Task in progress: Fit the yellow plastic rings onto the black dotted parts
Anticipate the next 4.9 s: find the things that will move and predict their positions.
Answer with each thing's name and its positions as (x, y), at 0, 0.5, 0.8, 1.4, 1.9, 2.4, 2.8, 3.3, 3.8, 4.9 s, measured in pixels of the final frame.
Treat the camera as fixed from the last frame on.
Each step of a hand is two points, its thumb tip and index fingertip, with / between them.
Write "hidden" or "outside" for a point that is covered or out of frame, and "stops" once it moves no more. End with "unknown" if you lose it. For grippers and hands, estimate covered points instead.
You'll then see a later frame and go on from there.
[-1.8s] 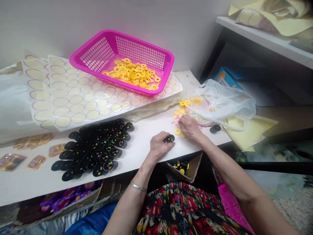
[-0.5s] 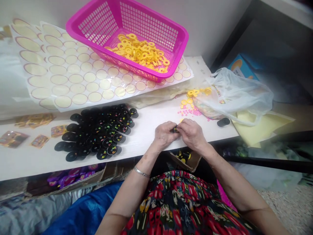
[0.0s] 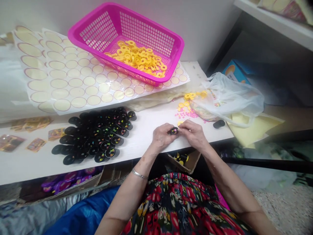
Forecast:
yellow plastic ring with tab: (179, 123) (181, 123) (176, 130) (178, 131) (176, 131) (177, 130) (179, 129) (176, 131) (179, 126) (179, 129)
left hand: (177, 135)/(175, 133) (176, 136)/(175, 132) (176, 135)/(175, 132) (173, 128)/(175, 129) (176, 125)/(176, 130) (174, 127)/(176, 129) (175, 127)/(176, 130) (176, 126)/(176, 129) (179, 123)/(177, 129) (178, 123)/(178, 128)
right hand: (180, 129)/(178, 131) (179, 126)/(180, 123) (174, 133)/(175, 130) (173, 134)/(174, 131) (176, 123)/(174, 129) (178, 124)/(174, 129) (177, 133)/(174, 125) (177, 125)/(172, 128) (175, 129)/(173, 128) (179, 127)/(176, 127)

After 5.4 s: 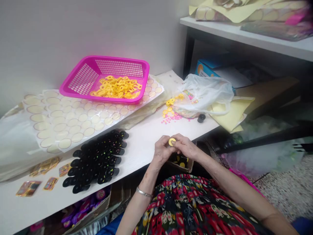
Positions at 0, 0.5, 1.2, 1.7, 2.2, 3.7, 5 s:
black dotted plastic cup: (171, 145) (182, 155) (195, 166) (198, 170) (188, 163) hidden hidden
yellow plastic ring with tab: (172, 142) (183, 152) (197, 164) (200, 168) (193, 160) hidden hidden
black dotted plastic cup: (124, 134) (124, 134) (124, 134) (124, 134) (124, 134) (152, 136) (162, 134)
left hand: (177, 147)/(175, 142) (185, 156)/(186, 152) (202, 169)/(200, 163) (201, 170)/(204, 163) (192, 173)/(192, 158) (152, 137)/(153, 134) (166, 136)/(165, 131)
right hand: (172, 143)/(169, 142) (189, 158)/(182, 144) (197, 173)/(188, 152) (201, 176)/(191, 155) (191, 165)/(187, 156) (171, 123)/(171, 125) (163, 132)/(163, 135)

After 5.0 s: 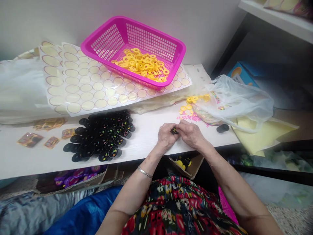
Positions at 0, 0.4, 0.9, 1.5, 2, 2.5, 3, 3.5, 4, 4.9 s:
black dotted plastic cup: (175, 130) (176, 130) (176, 130) (175, 130) (174, 130) (176, 130) (176, 130) (176, 131) (179, 132) (179, 135)
yellow plastic ring with tab: hidden hidden hidden hidden (183, 109) (183, 109) (185, 118) (188, 129) (188, 128) (179, 131)
right hand: (178, 129)/(176, 132) (186, 130)/(184, 133) (189, 130)/(187, 132) (179, 129)/(177, 132) (179, 129)/(176, 133) (185, 113)/(184, 113) (182, 107)/(183, 108) (192, 127)/(191, 132) (185, 130)/(187, 129) (180, 133)/(180, 127)

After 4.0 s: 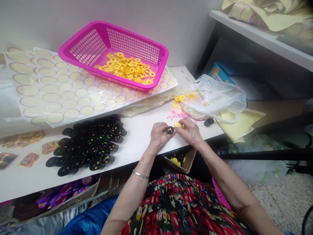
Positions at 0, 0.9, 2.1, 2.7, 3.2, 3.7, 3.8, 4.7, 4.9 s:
black dotted plastic cup: (169, 131) (169, 133) (172, 132) (173, 134) (173, 135) (173, 134) (173, 134) (190, 160) (191, 162)
yellow plastic ring with tab: (178, 125) (170, 129) (175, 128) (175, 131) (175, 132) (174, 131) (175, 130) (194, 157) (195, 160)
left hand: (171, 134)/(170, 129) (171, 136)/(169, 128) (173, 124)/(172, 130) (175, 125)/(174, 128) (175, 125)/(174, 129) (176, 135)/(172, 126) (178, 138)/(174, 128) (197, 160)/(194, 159) (198, 162)/(194, 162)
right hand: (175, 128)/(177, 127) (171, 131)/(171, 126) (174, 132)/(173, 128) (176, 126)/(173, 129) (174, 126)/(174, 129) (180, 134)/(178, 134) (181, 135)/(178, 136) (192, 163)/(188, 148) (192, 168)/(186, 151)

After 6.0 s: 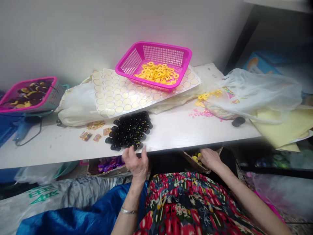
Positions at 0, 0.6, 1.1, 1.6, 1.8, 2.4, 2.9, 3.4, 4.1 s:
black dotted plastic cup: (132, 146) (143, 144) (163, 132) (168, 131) (178, 132) (181, 130) (182, 132) (185, 128) (186, 129)
black dotted plastic cup: (138, 144) (149, 140) (164, 126) (169, 123) stops
left hand: (145, 148)/(134, 146) (152, 144)/(140, 140) (169, 132)/(163, 126) (174, 134)/(168, 128) (181, 136)/(178, 129) (185, 134)/(184, 132) (185, 134)/(185, 132) (187, 132)/(188, 128) (188, 133)/(188, 128)
right hand: (200, 157)/(202, 157) (206, 160)/(202, 161) (194, 117)/(193, 118) (192, 126)/(191, 128) (192, 125)/(190, 127) (185, 130)/(184, 131) (183, 131)/(182, 133) (190, 121)/(188, 122) (199, 106)/(197, 105)

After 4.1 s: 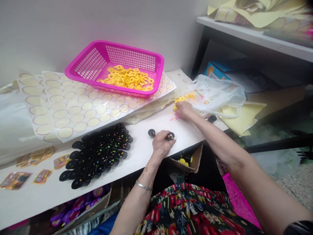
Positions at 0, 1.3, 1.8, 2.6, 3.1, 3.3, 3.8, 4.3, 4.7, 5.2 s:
black dotted plastic cup: (170, 136) (169, 138) (171, 139) (171, 140) (175, 154) (178, 168) (174, 183) (172, 186) (183, 194) (200, 174)
yellow plastic ring with tab: (176, 108) (171, 135) (173, 136) (173, 137) (177, 153) (181, 167) (177, 180) (174, 183) (186, 192) (202, 171)
left hand: (173, 140)/(172, 135) (173, 140)/(173, 136) (171, 134)/(173, 134) (172, 131)/(172, 133) (178, 157)/(178, 147) (179, 172)/(183, 163) (179, 187)/(179, 176) (178, 190)/(175, 178) (187, 193)/(191, 185) (203, 175)/(205, 169)
right hand: (178, 110)/(176, 109) (173, 138)/(172, 138) (171, 139)/(171, 139) (172, 129)/(171, 135) (174, 147)/(177, 148) (180, 166)/(180, 162) (181, 180)/(173, 177) (177, 214)/(173, 178) (185, 209)/(177, 179) (201, 177)/(192, 163)

